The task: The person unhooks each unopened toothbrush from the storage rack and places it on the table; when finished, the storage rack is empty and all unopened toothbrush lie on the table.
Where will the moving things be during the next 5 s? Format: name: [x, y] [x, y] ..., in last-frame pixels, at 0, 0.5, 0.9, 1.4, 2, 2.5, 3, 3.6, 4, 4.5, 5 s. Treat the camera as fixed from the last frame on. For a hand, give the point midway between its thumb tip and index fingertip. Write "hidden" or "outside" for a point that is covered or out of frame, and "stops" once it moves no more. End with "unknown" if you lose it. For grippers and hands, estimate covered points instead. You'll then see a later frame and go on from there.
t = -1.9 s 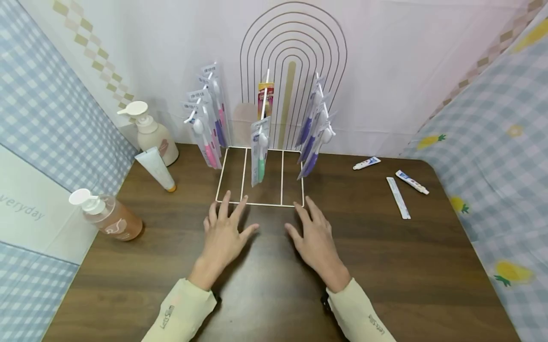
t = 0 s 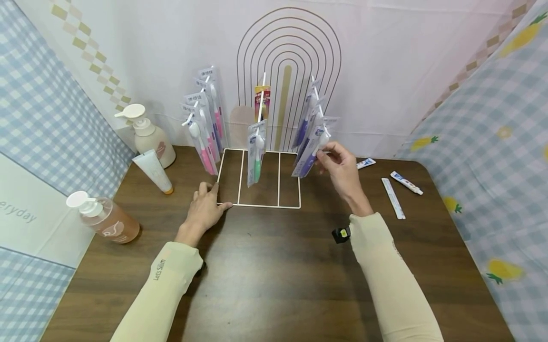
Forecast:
packaged purple toothbrush: [313, 150] [321, 149] [326, 153] [320, 172] [313, 187] [311, 189] stops
right hand: [319, 154] [326, 151] [331, 156] [326, 169] [318, 182] [315, 183] [316, 185] [316, 185] [320, 164] [319, 132] [315, 136]

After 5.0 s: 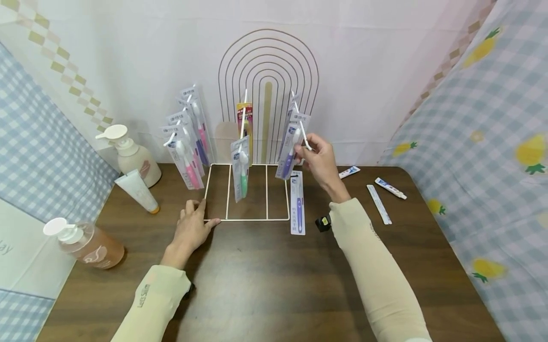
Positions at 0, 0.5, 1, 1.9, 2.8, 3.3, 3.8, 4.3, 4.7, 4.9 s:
packaged purple toothbrush: [292, 147] [299, 146] [312, 158] [314, 197] [311, 202] stops
right hand: [299, 147] [306, 143] [317, 149] [317, 181] [314, 188] stops

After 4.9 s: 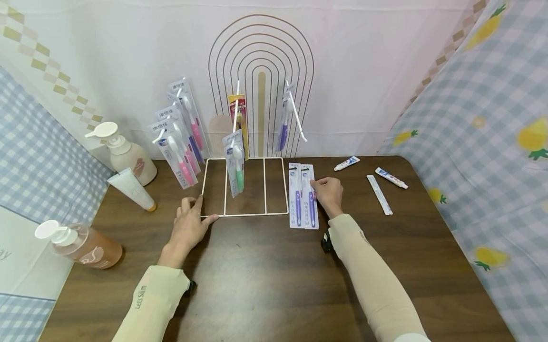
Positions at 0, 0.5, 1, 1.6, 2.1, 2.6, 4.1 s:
packaged purple toothbrush: [285, 120] [285, 120] [285, 120] [285, 120] [286, 119] [289, 120] [325, 182]
right hand: [314, 184] [314, 183] [315, 168] [292, 130] [285, 124] [291, 124] [328, 172]

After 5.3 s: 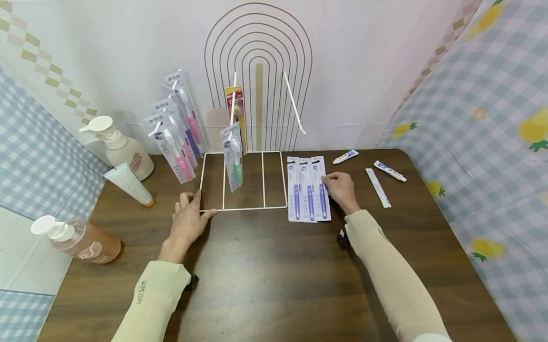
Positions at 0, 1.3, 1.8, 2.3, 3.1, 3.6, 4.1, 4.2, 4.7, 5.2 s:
packaged green toothbrush: [233, 157] [233, 157] [233, 157] [233, 157] [233, 157] [234, 159] [239, 158] [242, 157] [263, 163] [296, 174]
right hand: [325, 179] [325, 180] [325, 181] [324, 180] [275, 158] [242, 158] [248, 155] [252, 154] [271, 158] [304, 162]

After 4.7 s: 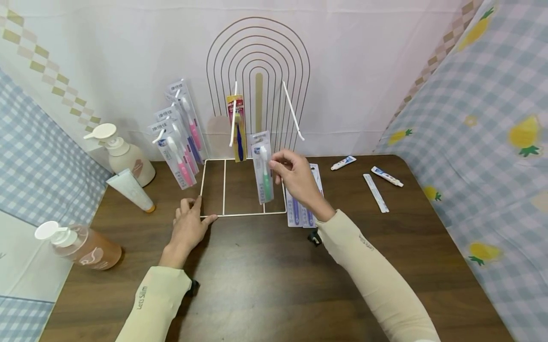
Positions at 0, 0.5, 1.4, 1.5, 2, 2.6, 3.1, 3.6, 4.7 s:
packaged green toothbrush: [263, 168] [295, 179] [328, 192] [328, 192] [329, 195] [328, 196] stops
right hand: [271, 164] [303, 168] [332, 178] [332, 179] [333, 184] [332, 186] [331, 185] [331, 185] [296, 149]

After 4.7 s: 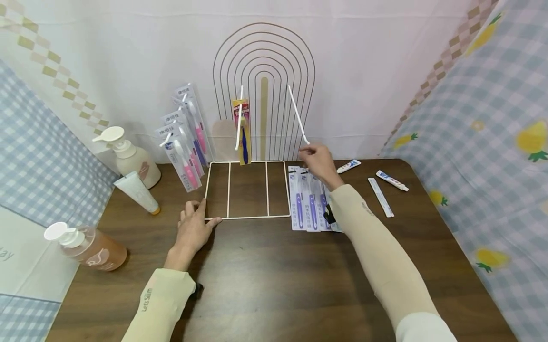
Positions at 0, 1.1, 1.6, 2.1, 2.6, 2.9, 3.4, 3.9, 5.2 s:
blue toothbrush in yellow and red pack: [243, 132] [245, 130] [263, 138] [301, 169] [346, 193] [349, 202] [347, 207] stops
right hand: [300, 152] [249, 130] [266, 136] [305, 157] [346, 177] [350, 187] [347, 193] [347, 195] [284, 205]

